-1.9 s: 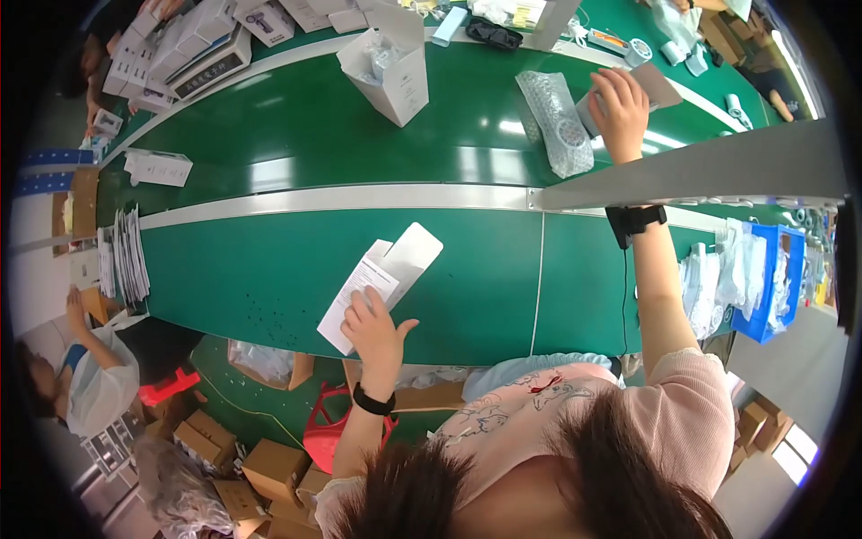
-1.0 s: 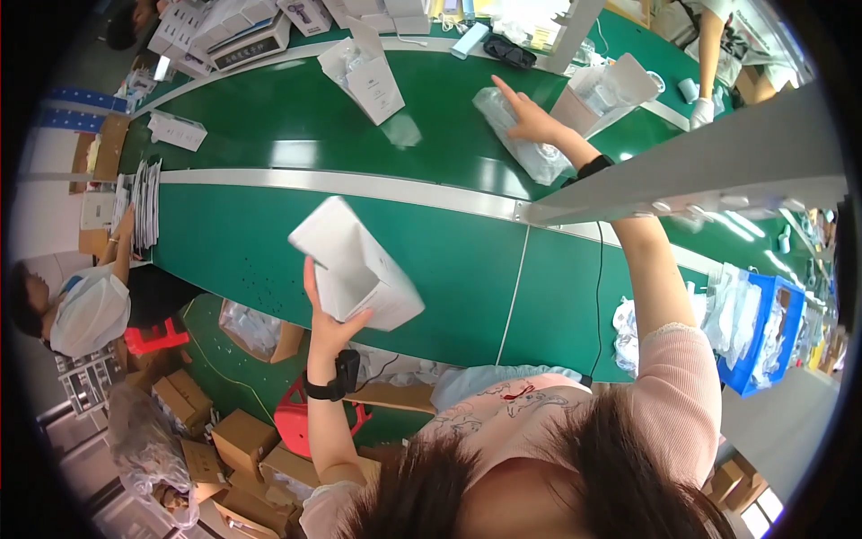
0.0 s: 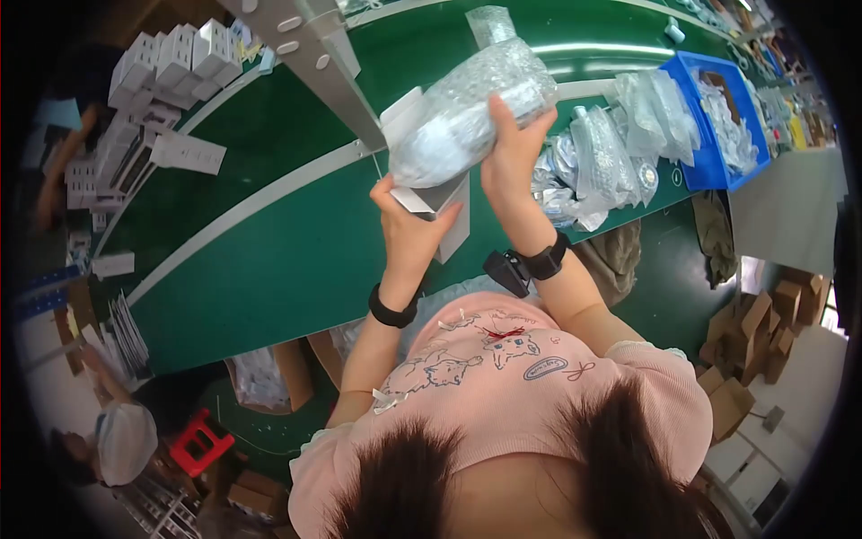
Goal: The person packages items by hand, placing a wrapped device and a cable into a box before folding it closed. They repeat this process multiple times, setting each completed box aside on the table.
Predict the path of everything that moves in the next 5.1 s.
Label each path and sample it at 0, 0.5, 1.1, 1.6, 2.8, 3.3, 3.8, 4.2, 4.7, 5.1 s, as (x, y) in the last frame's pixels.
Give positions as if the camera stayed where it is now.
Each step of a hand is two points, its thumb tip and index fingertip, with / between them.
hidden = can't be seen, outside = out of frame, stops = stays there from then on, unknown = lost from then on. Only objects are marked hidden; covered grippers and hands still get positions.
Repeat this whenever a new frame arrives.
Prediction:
white product box: (434, 195) (427, 169) (430, 168) (432, 168) (430, 166) (433, 170) stops
bubble-wrapped device: (471, 115) (434, 182) (431, 184) (423, 181) (429, 176) (428, 182) hidden hidden hidden hidden
bagged cable: hidden hidden hidden hidden (556, 165) (530, 186) (422, 178) (432, 185) (431, 184) (426, 178)
bagged cable: hidden (527, 175) (527, 175) (527, 175) (527, 175) (477, 159) (495, 149) stops
left hand: (459, 207)/(400, 178) (455, 201)/(403, 187) (444, 205)/(423, 182) (428, 195)/(420, 179) (423, 186)/(417, 179) stops
right hand: (503, 100)/(524, 83) (519, 145)/(521, 113) (561, 135)/(563, 131) (524, 138)/(525, 125) (541, 198)/(532, 186) (536, 155)/(519, 138) (458, 167)/(433, 174) (463, 205)/(460, 187) (468, 186)/(452, 179) (452, 206)/(437, 199)

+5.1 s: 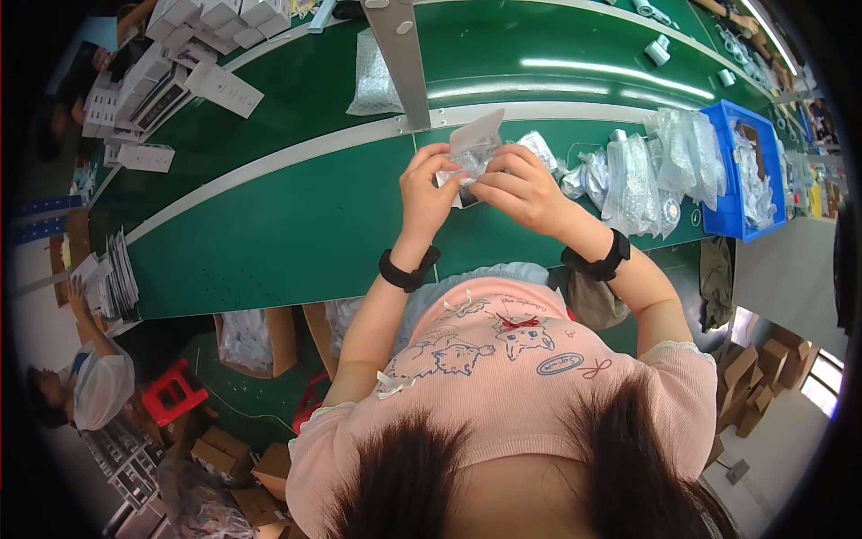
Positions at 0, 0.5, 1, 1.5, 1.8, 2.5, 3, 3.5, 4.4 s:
white product box: (471, 162) (456, 126) (460, 9) outside (328, 36) stops
white product box: hidden hidden hidden (156, 266) (156, 266) (156, 266) (162, 244) (287, 245) (446, 194)
bubble-wrapped device: (373, 75) (373, 75) (345, 71) (399, 208) (409, 185) (428, 188) (411, 181) (438, 174) (527, 204)
left hand: (465, 174)/(455, 170) (411, 156)/(392, 133) (363, 109)/(341, 87) (405, 232)/(392, 214) (393, 225)/(397, 186) (188, 229)/(177, 224) (169, 216)/(167, 220) (287, 178)/(327, 194) (456, 248)/(426, 184)
right hand: (491, 197)/(479, 187) (509, 199)/(524, 131) (490, 94)/(527, 30) (480, 16)/outside (472, 105)/(461, 92) (425, 150)/(419, 145) (410, 149)/(406, 141) (431, 173)/(392, 157) (533, 183)/(509, 155)

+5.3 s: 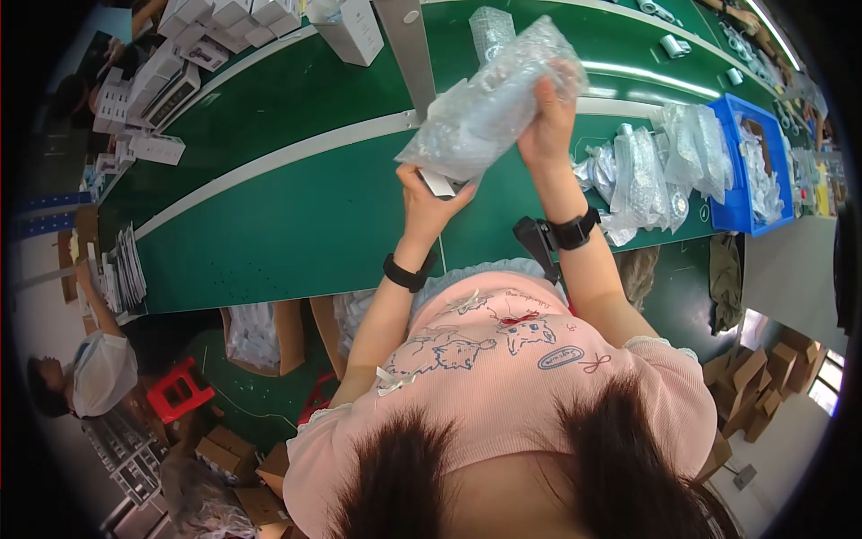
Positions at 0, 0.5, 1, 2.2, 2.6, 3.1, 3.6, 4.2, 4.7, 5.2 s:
white product box: (442, 172) (426, 173) (450, 166) (469, 158) (459, 155) (463, 148) (469, 3) outside stops
bubble-wrapped device: (492, 105) (440, 181) (452, 179) (471, 158) (463, 156) (466, 158) hidden hidden hidden hidden
bubble-wrapped device: (493, 34) (493, 34) (480, 58) (560, 129) (560, 129) (560, 129) (560, 129) (572, 105) (680, 140) (665, 162)
bagged cable: (538, 146) (538, 146) (538, 146) (474, 172) (461, 179) (470, 180) hidden hidden hidden hidden
left hand: (471, 190)/(417, 162) (449, 219)/(402, 192) (454, 221)/(420, 176) (454, 161)/(439, 158) (444, 159)/(433, 161) (447, 161)/(436, 158) (471, 173)/(460, 156) (456, 195)/(453, 183) (530, 108)/(528, 91) (623, 155)/(620, 142)
right hand: (540, 79)/(543, 59) (475, 166)/(461, 149) (486, 89)/(470, 63) (501, 170)/(495, 162) (472, 226)/(459, 197) (484, 195)/(489, 126) (465, 40)/outside (536, 144)/(553, 114) (664, 176)/(675, 136) (658, 195)/(670, 163)

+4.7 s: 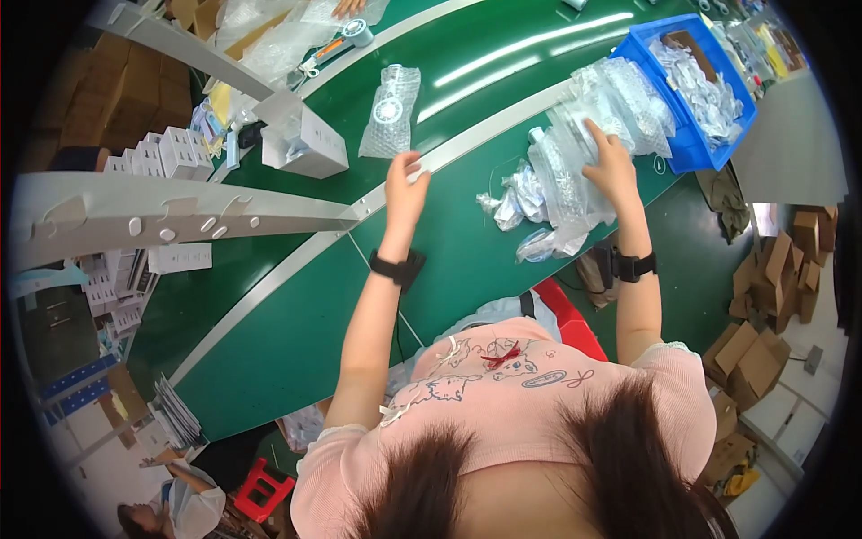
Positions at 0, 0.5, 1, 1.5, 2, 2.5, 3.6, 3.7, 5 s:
white product box: hidden hidden (210, 395) (210, 395) (210, 395) (210, 395) (396, 302) (396, 299) (400, 226)
bubble-wrapped device: (582, 141) (587, 152) (596, 152) (600, 168) stops
bubble-wrapped device: (389, 112) (389, 112) (389, 112) (390, 158) (292, 348) (322, 325) (397, 365) (402, 363) hidden
left hand: (427, 173)/(418, 156) (546, 156)/(539, 143) (480, 115)/(464, 94) (413, 164)/(387, 153) (337, 289)/(309, 281) (213, 355)/(207, 353) (306, 348)/(318, 305) (313, 360)/(315, 311) (431, 257)/(383, 260)
right hand: (591, 168)/(587, 119) (598, 181)/(598, 142) (607, 171)/(611, 135) (478, 165)/(484, 122) (396, 238)/(388, 199) (395, 234)/(393, 216) (434, 295)/(394, 287) (437, 294)/(397, 284) (409, 262)/(390, 239)

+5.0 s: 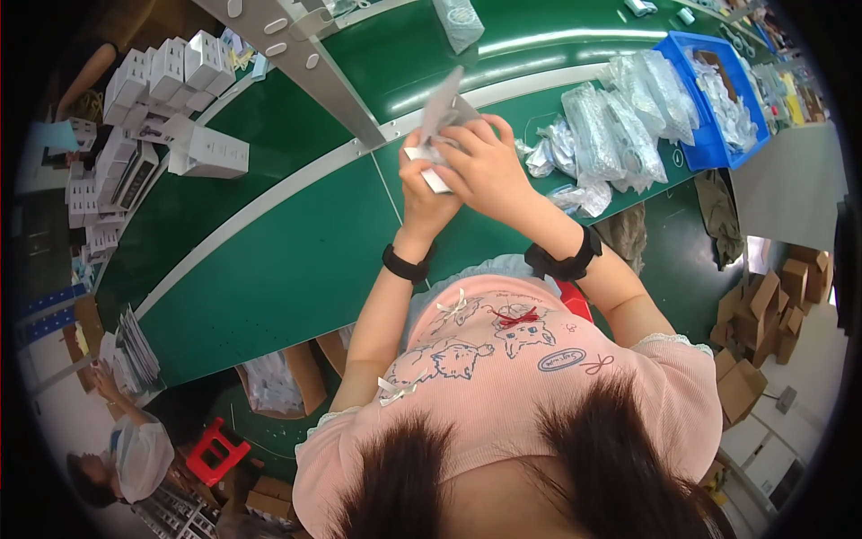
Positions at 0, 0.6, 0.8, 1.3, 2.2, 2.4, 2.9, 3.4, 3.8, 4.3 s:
white product box: (444, 135) (422, 157) (422, 158) (414, 159) (412, 160) (421, 127) outside (421, 4) stops
bubble-wrapped device: hidden (420, 170) (419, 169) (415, 171) (414, 167) (431, 147) hidden hidden hidden hidden
bubble-wrapped device: (458, 23) (458, 23) (458, 23) (458, 23) (458, 23) (458, 23) (352, 61) (314, 82) (379, 214) (478, 193)
bagged cable: (539, 158) (533, 164) (512, 138) (417, 159) (425, 171) (440, 152) hidden hidden hidden hidden
left hand: (470, 173)/(424, 158) (426, 187)/(410, 177) (411, 176)/(401, 176) (398, 171)/(389, 171) (410, 171)/(398, 173) (351, 153)/(339, 151) (392, 62)/(378, 42) (340, 110)/(326, 92) (397, 248)/(377, 224) (487, 225)/(482, 183)
right hand: (453, 164)/(443, 130) (543, 168)/(532, 152) (514, 152)/(515, 129) (448, 161)/(438, 151) (445, 195)/(432, 137) (446, 178)/(441, 113) (473, 22)/outside (493, 90)/(507, 72) (495, 121)/(489, 113) (428, 67)/(426, 58)

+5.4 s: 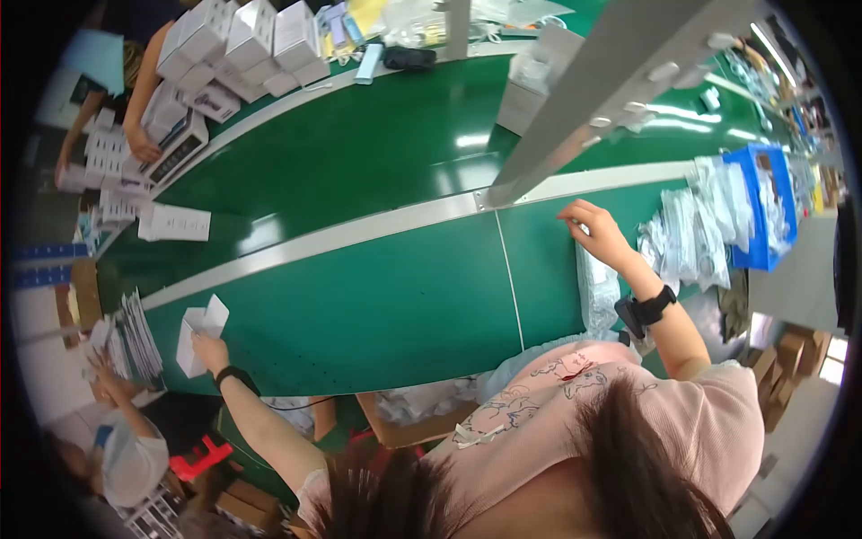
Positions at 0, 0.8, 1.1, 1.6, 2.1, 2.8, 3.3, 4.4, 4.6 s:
white product box: (199, 337) (555, 315) (649, 306) (695, 318) (658, 306) (610, 311) (632, 294) (673, 318) (665, 319)
bubble-wrapped device: (597, 286) (597, 286) (597, 286) (588, 273) (624, 229) (509, 292) (528, 286) (581, 260) (582, 265)
bubble-wrapped device: (637, 128) (637, 128) (637, 128) (637, 128) (637, 128) (581, 102) (573, 171) (606, 206) (606, 206)
left hand: (215, 339)/(203, 329) (469, 321)/(468, 323) (616, 338)/(628, 332) (587, 307)/(580, 258) (586, 270)/(555, 253) (534, 305)/(483, 300) (551, 303)/(503, 288) (577, 281)/(584, 268) (577, 284)/(582, 272)
right hand: (575, 225)/(567, 219) (530, 296)/(527, 233) (553, 292)/(548, 244) (579, 258)/(587, 216) (656, 201)/(657, 178) (557, 132)/(568, 100) (572, 209)/(563, 190) (610, 256)/(603, 244) (613, 261)/(605, 250)

